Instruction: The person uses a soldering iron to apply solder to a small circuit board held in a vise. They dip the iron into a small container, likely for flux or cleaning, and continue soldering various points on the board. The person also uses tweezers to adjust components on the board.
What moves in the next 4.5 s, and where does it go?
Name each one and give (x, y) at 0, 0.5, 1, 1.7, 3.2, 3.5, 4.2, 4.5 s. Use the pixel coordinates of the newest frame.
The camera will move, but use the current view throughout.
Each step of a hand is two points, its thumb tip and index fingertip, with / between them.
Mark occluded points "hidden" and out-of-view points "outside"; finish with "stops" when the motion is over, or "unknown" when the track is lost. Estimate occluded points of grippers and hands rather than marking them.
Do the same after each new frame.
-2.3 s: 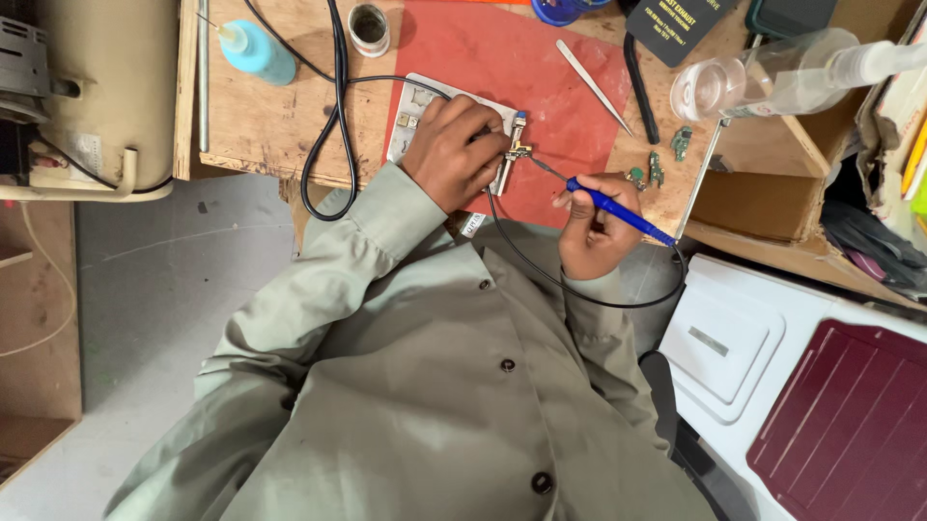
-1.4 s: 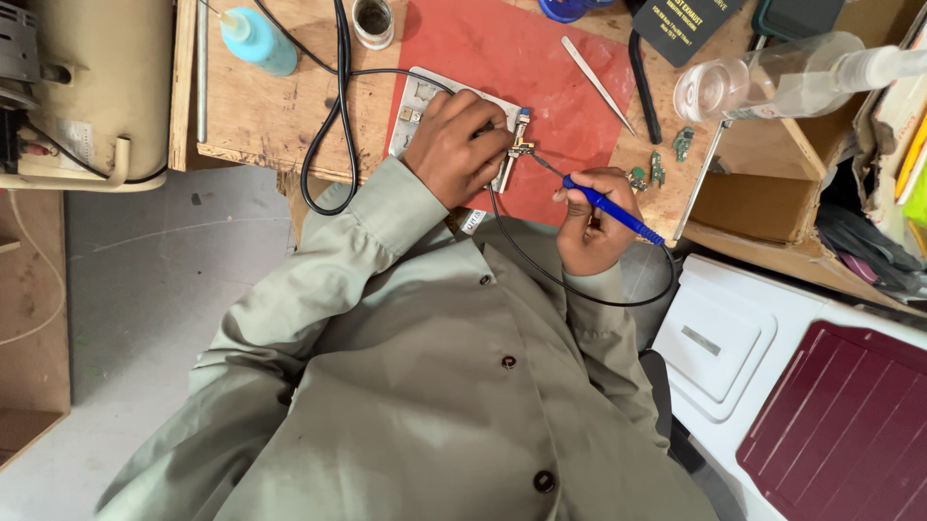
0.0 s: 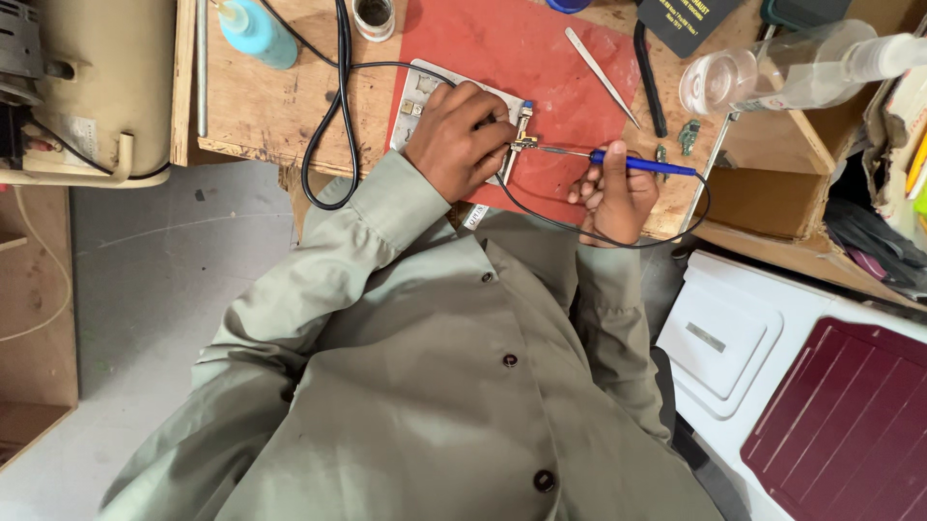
blue soldering iron: (620, 161) (619, 160) (616, 161) (615, 158) (607, 172) (606, 169) (594, 144) (592, 138)
right hand: (621, 145)/(600, 159) (621, 148)/(599, 156) (617, 150)/(597, 155) (614, 144)/(595, 157) (579, 152)/(581, 165) (578, 149)/(579, 161) (559, 128)/(568, 146) (558, 124)/(568, 147)

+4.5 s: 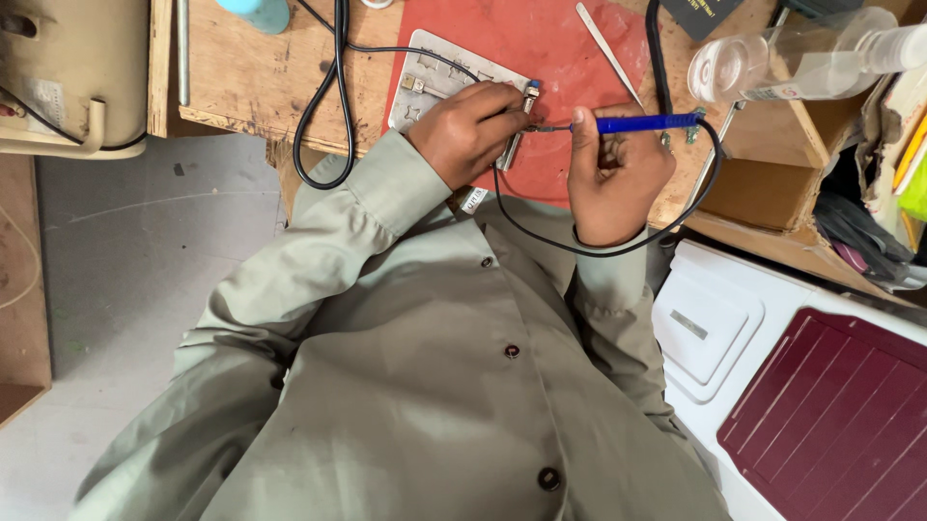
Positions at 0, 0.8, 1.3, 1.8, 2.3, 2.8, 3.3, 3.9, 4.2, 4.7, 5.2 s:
blue soldering iron: (616, 124) (612, 124) (612, 119) (613, 116) (614, 113) (671, 145) (623, 161) (609, 176) stops
right hand: (580, 109)/(589, 133) (573, 110)/(582, 133) (573, 106)/(585, 129) (574, 103)/(587, 126) (574, 103)/(589, 125) (647, 123)/(644, 138) (610, 151)/(614, 144) (586, 164)/(594, 160) stops

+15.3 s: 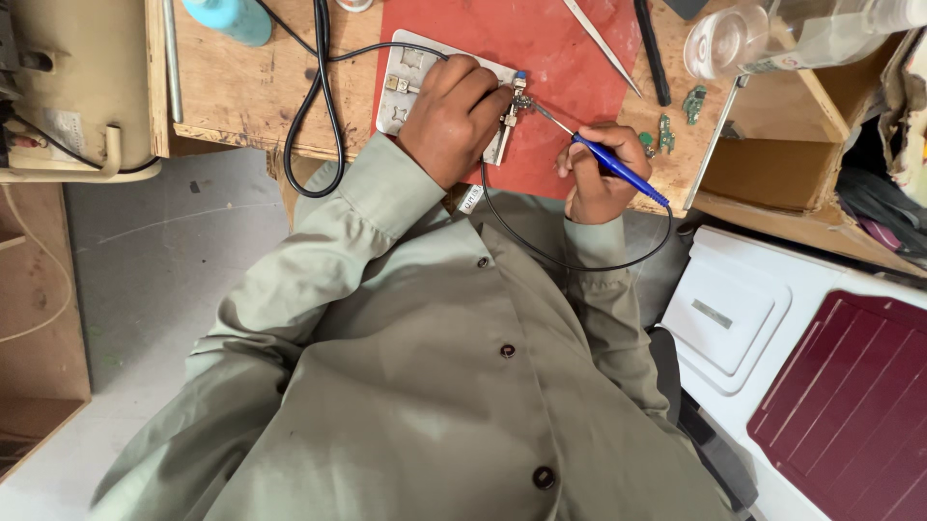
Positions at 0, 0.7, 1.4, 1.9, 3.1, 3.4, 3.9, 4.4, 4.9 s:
blue soldering iron: (600, 152) (601, 153) (601, 155) (600, 156) (598, 155) (599, 156) (600, 154) (585, 172) (573, 175)
right hand: (579, 143)/(586, 138) (579, 143)/(587, 137) (582, 145)/(585, 137) (581, 145)/(584, 139) (579, 144)/(583, 138) (581, 146)/(582, 140) (582, 145)/(586, 137) (566, 160)/(573, 152) (553, 159)/(565, 155)

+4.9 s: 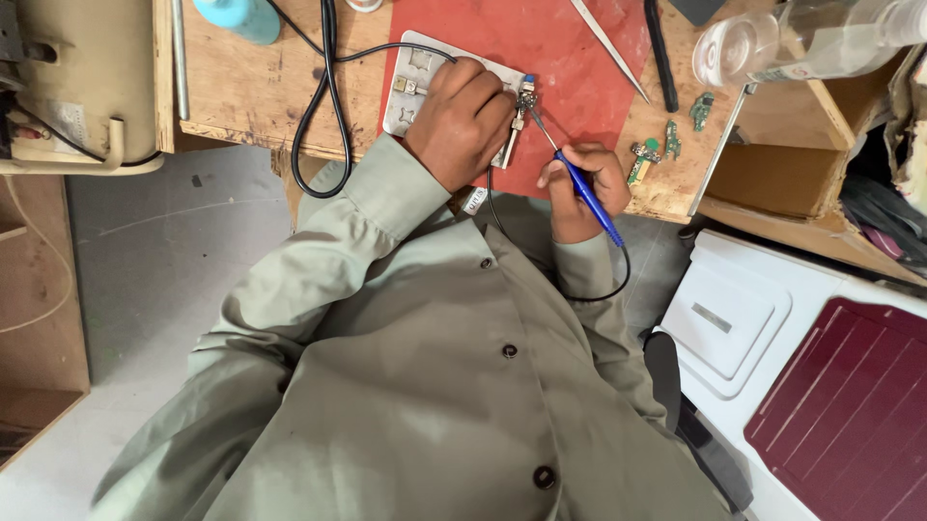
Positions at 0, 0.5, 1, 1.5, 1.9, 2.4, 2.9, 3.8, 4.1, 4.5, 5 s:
blue soldering iron: (577, 178) (569, 184) (562, 185) (569, 175) (558, 176) (565, 176) (571, 168) outside outside outside outside
left hand: (507, 122)/(512, 99) (507, 123)/(512, 99) (506, 122)/(511, 101) (511, 121)/(513, 102) (511, 121)/(512, 100) (510, 118)/(510, 100) (507, 120)/(510, 101) (501, 124)/(516, 98) (490, 136)/(500, 125) (494, 131)/(504, 109) (496, 122)/(518, 89)
right hand: (556, 162)/(568, 158) (553, 167)/(560, 159) (547, 173)/(544, 163) (548, 158)/(562, 149) (541, 156)/(552, 152) (548, 159)/(559, 153) (553, 153)/(566, 147) outside outside outside outside

